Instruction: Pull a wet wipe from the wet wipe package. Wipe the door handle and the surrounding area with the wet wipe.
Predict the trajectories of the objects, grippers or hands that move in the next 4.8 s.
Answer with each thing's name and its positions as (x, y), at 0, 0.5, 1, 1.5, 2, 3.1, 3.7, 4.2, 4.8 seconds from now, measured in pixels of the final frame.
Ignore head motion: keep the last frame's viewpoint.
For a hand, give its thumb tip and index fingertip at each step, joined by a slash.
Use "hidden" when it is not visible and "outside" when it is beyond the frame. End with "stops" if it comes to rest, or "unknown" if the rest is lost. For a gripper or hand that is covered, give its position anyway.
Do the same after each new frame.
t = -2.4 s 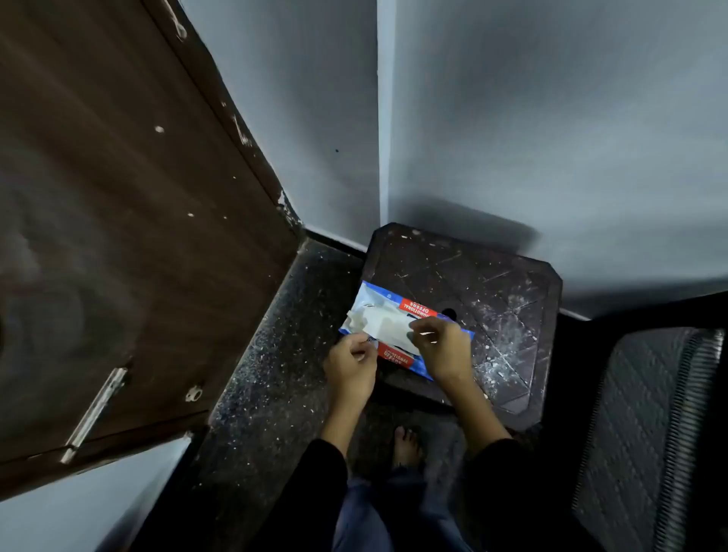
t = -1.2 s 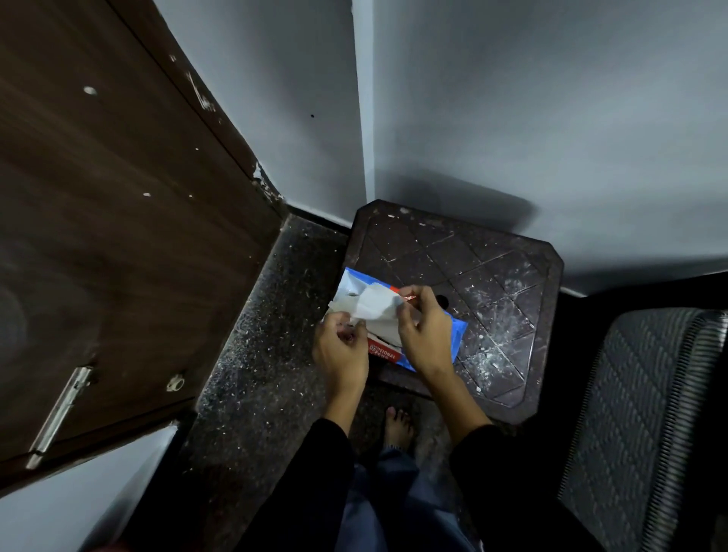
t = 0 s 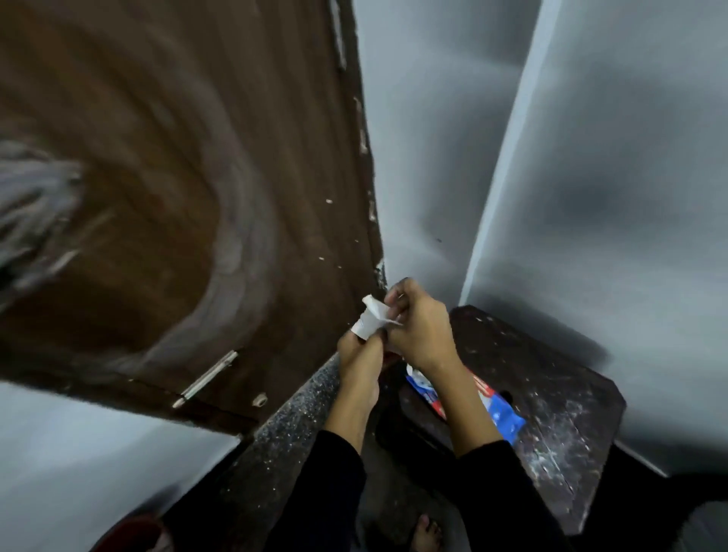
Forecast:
white wet wipe: (373, 318) (205, 334) (80, 307) (8, 257) outside (10, 254) outside outside outside
left hand: (386, 330)/(392, 315) (189, 328)/(189, 321) (61, 329)/(39, 317) outside outside outside outside outside outside
right hand: (386, 328)/(388, 306) (206, 334)/(210, 300) (13, 289)/(41, 293) (7, 255)/(7, 235) outside (20, 296)/outside (31, 320)/outside outside (0, 316)/outside

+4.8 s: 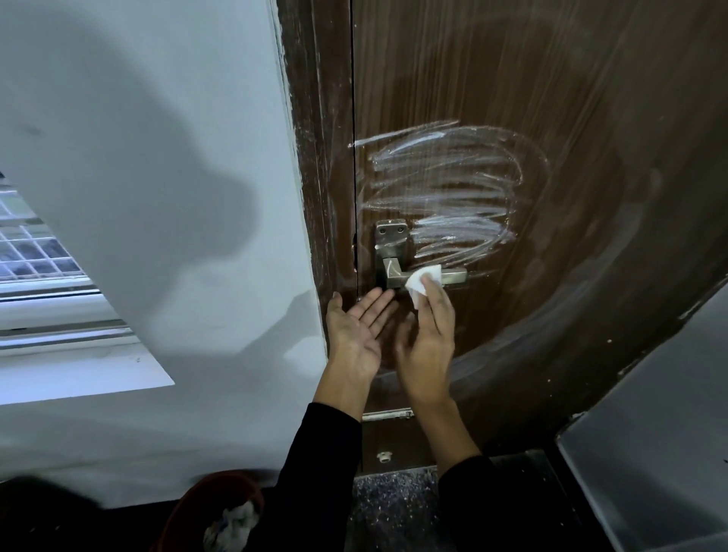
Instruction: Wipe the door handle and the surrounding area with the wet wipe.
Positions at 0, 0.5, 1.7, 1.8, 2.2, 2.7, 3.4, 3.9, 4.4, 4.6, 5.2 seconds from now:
white wet wipe: (423, 282) (387, 270) (420, 272) (400, 269) (412, 267) (408, 294) (383, 264) (372, 248) (395, 243) (381, 243) (387, 219)
left hand: (337, 292)/(386, 294) (340, 294)/(382, 293) (332, 284)/(374, 283) (334, 282)/(377, 281) (337, 280)/(378, 282) (331, 273)/(372, 278) (330, 275)/(369, 281) (314, 268)/(353, 271) (322, 259)/(361, 264) (328, 258)/(367, 265) (336, 255)/(377, 267)
right hand: (411, 318)/(419, 289) (387, 293)/(381, 271) (409, 279)/(412, 273) (392, 284)/(394, 269) (404, 295)/(401, 267) (396, 299)/(404, 282) (380, 283)/(384, 261) (376, 257)/(369, 246) (400, 248)/(395, 238) (384, 255)/(380, 240) (392, 250)/(382, 219)

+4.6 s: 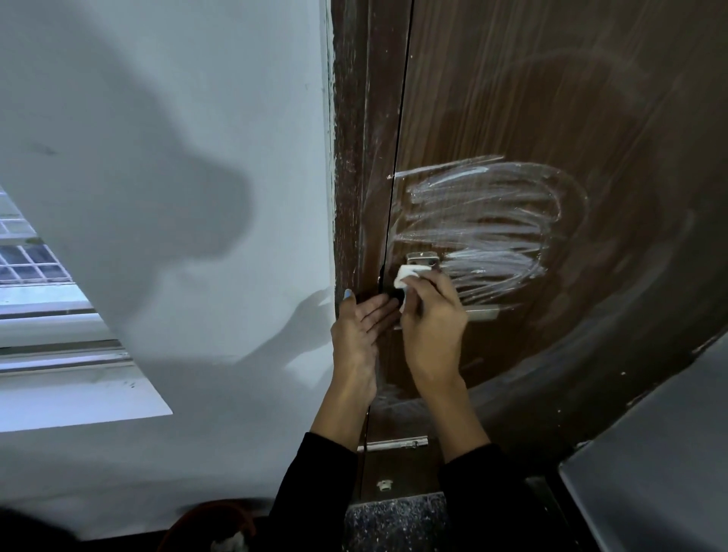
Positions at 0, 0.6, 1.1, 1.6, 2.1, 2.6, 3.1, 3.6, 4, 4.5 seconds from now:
white wet wipe: (411, 277) (419, 252) (422, 247) (429, 250) (448, 267) (437, 274) (420, 274) (409, 262) (400, 269) (407, 292)
left hand: (353, 290)/(392, 298) (362, 288)/(405, 301) (362, 285)/(404, 301) (341, 283)/(388, 294) (324, 277)/(374, 289) (348, 271)/(395, 282) (308, 256)/(359, 260) (311, 252)/(364, 258) (303, 250)/(358, 253) (283, 252)/(342, 256)
right hand: (413, 290)/(410, 273) (423, 285)/(414, 252) (431, 280)/(416, 252) (431, 282)/(422, 252) (442, 285)/(439, 263) (431, 277)/(445, 254) (388, 313)/(406, 282) (388, 291)/(400, 277) (361, 313)/(384, 276) (370, 338)/(395, 299)

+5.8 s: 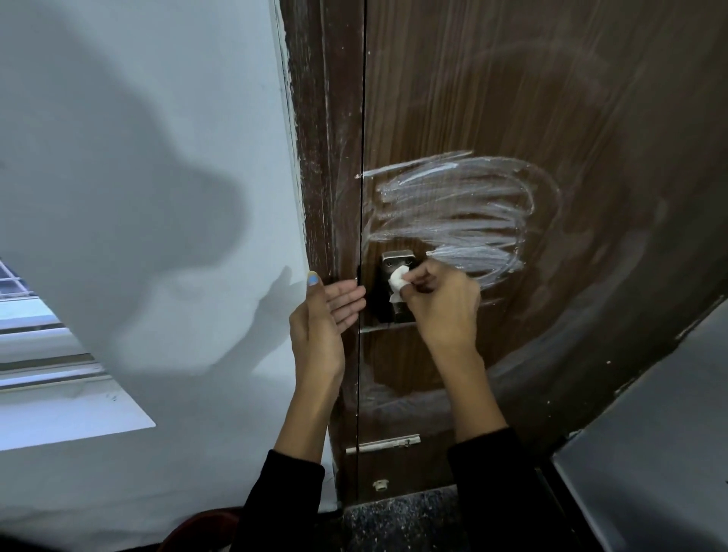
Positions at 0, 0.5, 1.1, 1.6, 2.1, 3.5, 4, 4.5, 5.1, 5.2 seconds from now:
white wet wipe: (399, 282) (383, 281) (455, 346) (412, 296) (391, 337) (397, 294) (453, 141) (439, 140) (432, 133) (388, 162)
left hand: (309, 276)/(357, 280) (301, 275)/(350, 279) (303, 281)/(350, 286) (351, 292)/(385, 297) (348, 292)/(387, 302) (332, 267)/(373, 277) (338, 125)/(302, 56) (317, 117)/(285, 41) (311, 119)/(283, 47) (310, 119)/(285, 47)
right hand: (403, 285)/(404, 275) (396, 289)/(387, 272) (452, 352)/(467, 343) (408, 307)/(418, 287) (403, 327)/(407, 313) (405, 314)/(406, 288) (469, 136)/(474, 114) (433, 163)/(435, 137) (425, 154)/(428, 132) (385, 186)/(385, 164)

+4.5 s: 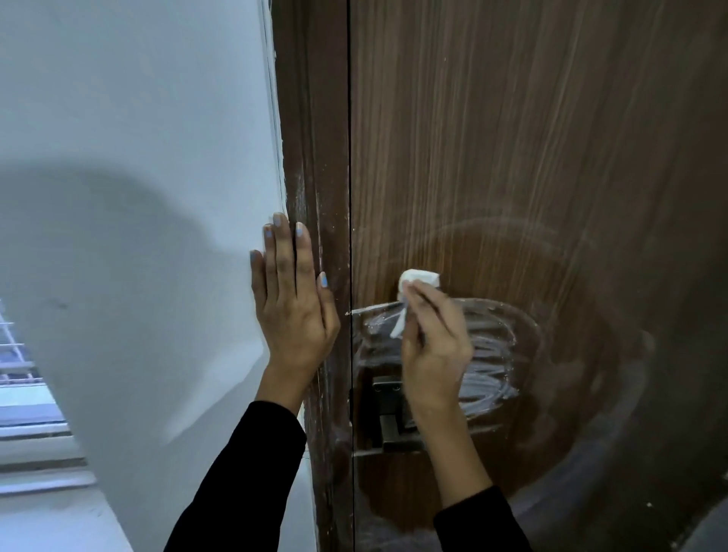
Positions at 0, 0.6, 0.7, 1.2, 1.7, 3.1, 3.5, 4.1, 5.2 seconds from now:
white wet wipe: (415, 287) (408, 282) (373, 303) (397, 310) (370, 338) (401, 338) (366, 334) (422, 312) (439, 331)
left hand: (313, 270)/(290, 222) (309, 271)/(289, 225) (308, 271)/(290, 225) (311, 272)/(293, 223) (311, 272)/(293, 224) (312, 281)/(289, 237) stops
right hand: (410, 306)/(412, 284) (402, 299)/(405, 281) (370, 323)/(370, 304) (391, 335)/(395, 308) (368, 363)/(371, 340) (397, 360)/(399, 340) (362, 363)/(359, 344) (413, 344)/(418, 316) (410, 383)/(438, 327)

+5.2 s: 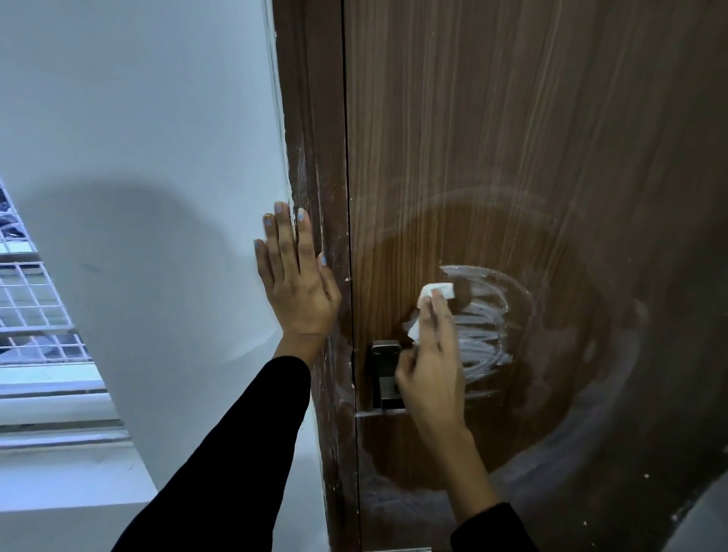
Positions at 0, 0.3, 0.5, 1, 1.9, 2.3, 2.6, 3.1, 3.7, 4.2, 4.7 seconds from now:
white wet wipe: (433, 297) (444, 272) (477, 261) (484, 290) (495, 299) (497, 312) (504, 316) (507, 311) (486, 316) (428, 324) (456, 306)
right hand: (406, 346)/(433, 292) (412, 332)/(438, 275) (429, 318)/(465, 262) (455, 334)/(484, 279) (492, 322)/(495, 296) (505, 321)/(500, 306) (508, 335)/(505, 312) (505, 322)/(508, 308) (486, 325)/(487, 312) (424, 347)/(425, 325) (449, 321)/(455, 304)

